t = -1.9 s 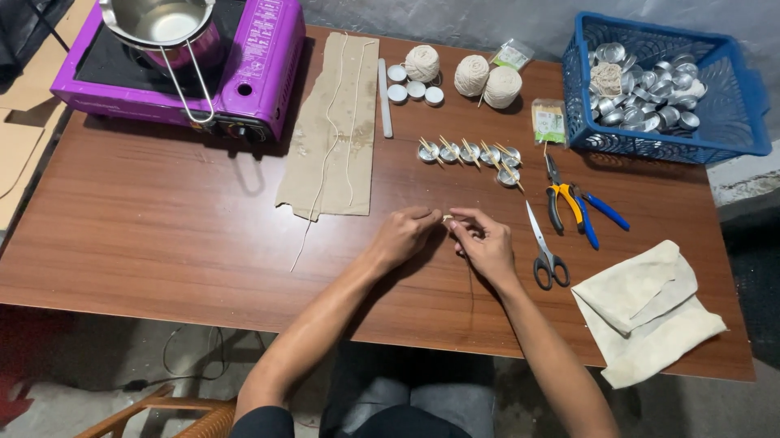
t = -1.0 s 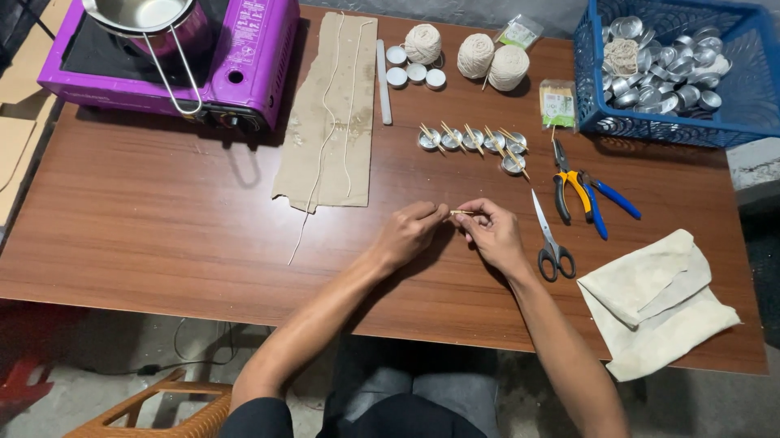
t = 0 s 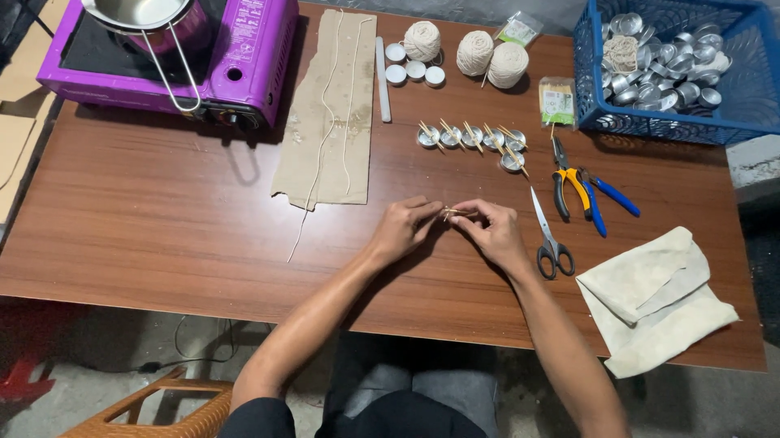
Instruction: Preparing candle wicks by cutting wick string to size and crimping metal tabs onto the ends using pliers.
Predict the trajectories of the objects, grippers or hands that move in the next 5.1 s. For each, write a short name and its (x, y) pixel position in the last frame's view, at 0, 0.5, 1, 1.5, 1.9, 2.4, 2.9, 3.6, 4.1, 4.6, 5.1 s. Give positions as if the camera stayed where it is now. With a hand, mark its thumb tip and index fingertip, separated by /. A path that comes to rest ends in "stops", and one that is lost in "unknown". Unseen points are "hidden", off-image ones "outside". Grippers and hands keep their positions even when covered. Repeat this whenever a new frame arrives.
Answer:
wooden toothpicks with short wick: (453, 212) (452, 213) (458, 219) (459, 218) (458, 217) (452, 210) (454, 212) (453, 231) (455, 243) (456, 233) (467, 256)
thin dark wire: hidden hidden hidden hidden hidden hidden hidden hidden hidden (475, 191) (494, 212)
left hand: (437, 215)/(447, 213) (434, 217)/(442, 216) (444, 223)/(450, 220) (446, 222)/(449, 216) (446, 223)/(447, 217) (447, 222)/(454, 217) (444, 213)/(452, 211) (445, 232)/(451, 237) (444, 244)/(451, 245) (444, 235)/(454, 232) (452, 256)/(465, 255)
right hand: (455, 221)/(454, 210) (452, 221)/(451, 211) (458, 221)/(457, 214) (465, 217)/(460, 211) (465, 216)/(462, 212) (457, 212)/(457, 204) (461, 217)/(460, 206) (458, 237)/(458, 227) (458, 244)/(457, 242) (522, 189)/(524, 183) (602, 196)/(609, 194)

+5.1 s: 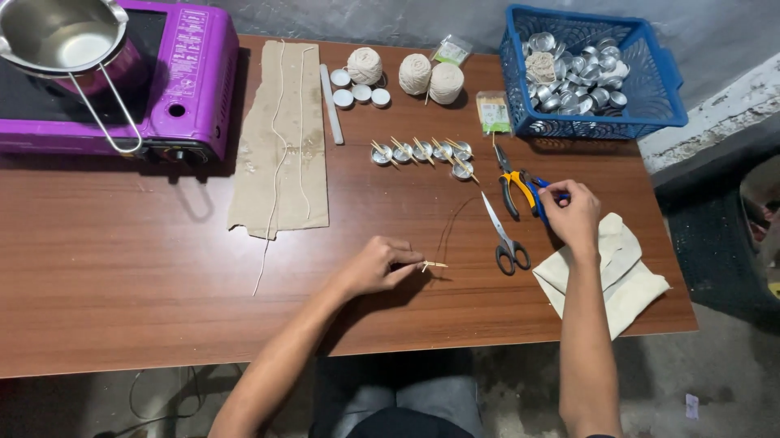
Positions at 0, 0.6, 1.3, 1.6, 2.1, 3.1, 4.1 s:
blue-handled cutters: (542, 192) (546, 193) (482, 261) (470, 259) (469, 258) (467, 259) (464, 264)
right hand: (544, 194)/(550, 191) (547, 215)/(555, 199) (485, 256)/(499, 276) (470, 253)/(491, 270) (466, 253)/(484, 271) (465, 253)/(483, 270) (462, 256)/(476, 278)

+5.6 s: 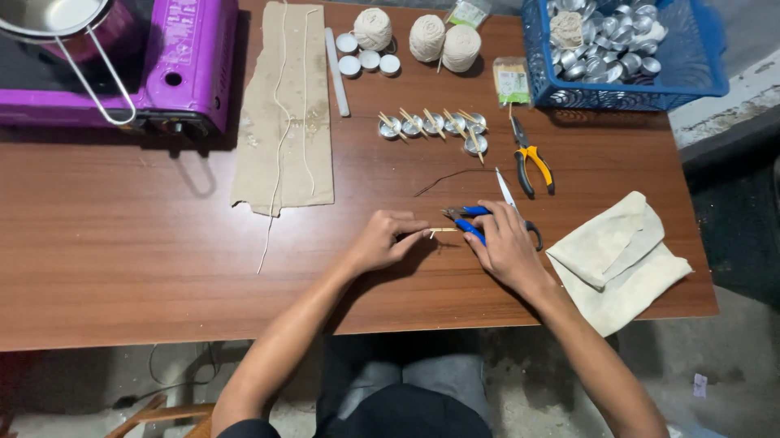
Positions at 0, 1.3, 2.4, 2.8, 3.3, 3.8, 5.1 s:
wooden toothpicks with short wick: (440, 230) (436, 227) (436, 224) (432, 216) (424, 204) (424, 206) (416, 197)
thin dark wire: (451, 175) (447, 179) hidden hidden (597, 151) stops
blue-handled cutters: (469, 220) (577, 164) stops
yellow and black needle-nose pliers: (529, 155) (529, 155) (529, 155) (529, 155) (529, 155) (529, 155) (521, 192)
left hand: (427, 232)/(438, 228) (424, 231)/(434, 228) (426, 228)/(432, 222) (420, 220)/(428, 217) (410, 211)/(418, 205) (413, 212)/(421, 210) (405, 203)/(413, 199)
right hand: (465, 236)/(477, 225) (484, 180)/(486, 173) (634, 135)/(633, 135) (551, 147)/(551, 144) (429, 207)/(428, 196) (427, 210)/(424, 202) (525, 208)/(515, 213)

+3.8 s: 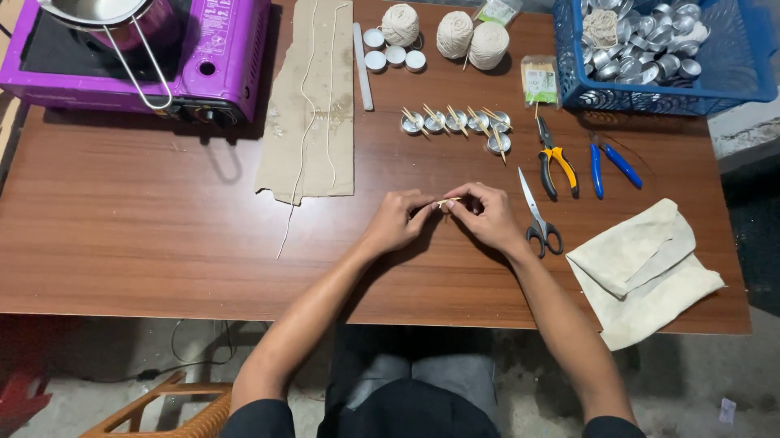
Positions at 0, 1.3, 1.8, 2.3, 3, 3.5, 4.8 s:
yellow and black needle-nose pliers: (552, 156) (545, 192) (477, 220) (470, 221) stops
right hand: (448, 205)/(446, 196) (549, 207)/(539, 213) (470, 232)/(475, 248) (464, 236)/(467, 249) (467, 237)/(467, 249) (466, 238)/(474, 254) (466, 237)/(472, 254)

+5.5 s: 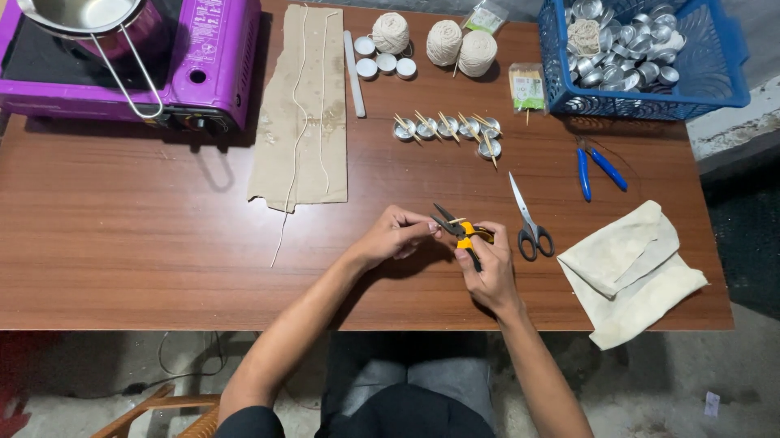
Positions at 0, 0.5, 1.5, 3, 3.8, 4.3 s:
right hand: (458, 249)/(464, 260) (459, 250)/(465, 262) (456, 256)/(463, 259) (462, 258)/(467, 262) (462, 259)/(468, 262) (460, 266)/(469, 264)

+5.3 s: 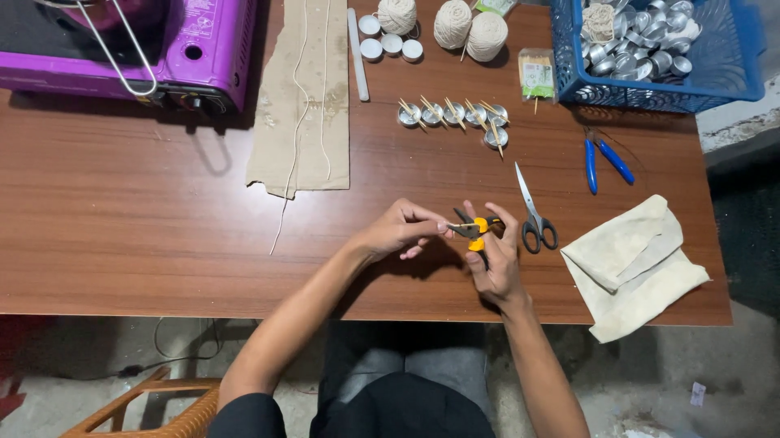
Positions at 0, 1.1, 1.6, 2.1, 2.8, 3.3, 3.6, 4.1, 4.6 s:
wooden toothpicks with short wick: (457, 226) (455, 212) stops
left hand: (443, 228)/(452, 228) (443, 217)/(453, 208) (444, 216)/(454, 206) (444, 214)/(454, 206) (447, 218)/(458, 212) (446, 215)/(453, 210) stops
right hand: (468, 253)/(463, 219) (469, 245)/(472, 249) (469, 244)/(474, 253) (468, 243)/(474, 250) (468, 244)/(472, 251) (466, 240)/(471, 251) (470, 242)/(473, 254) (469, 244)/(473, 253) (471, 243)/(466, 247)

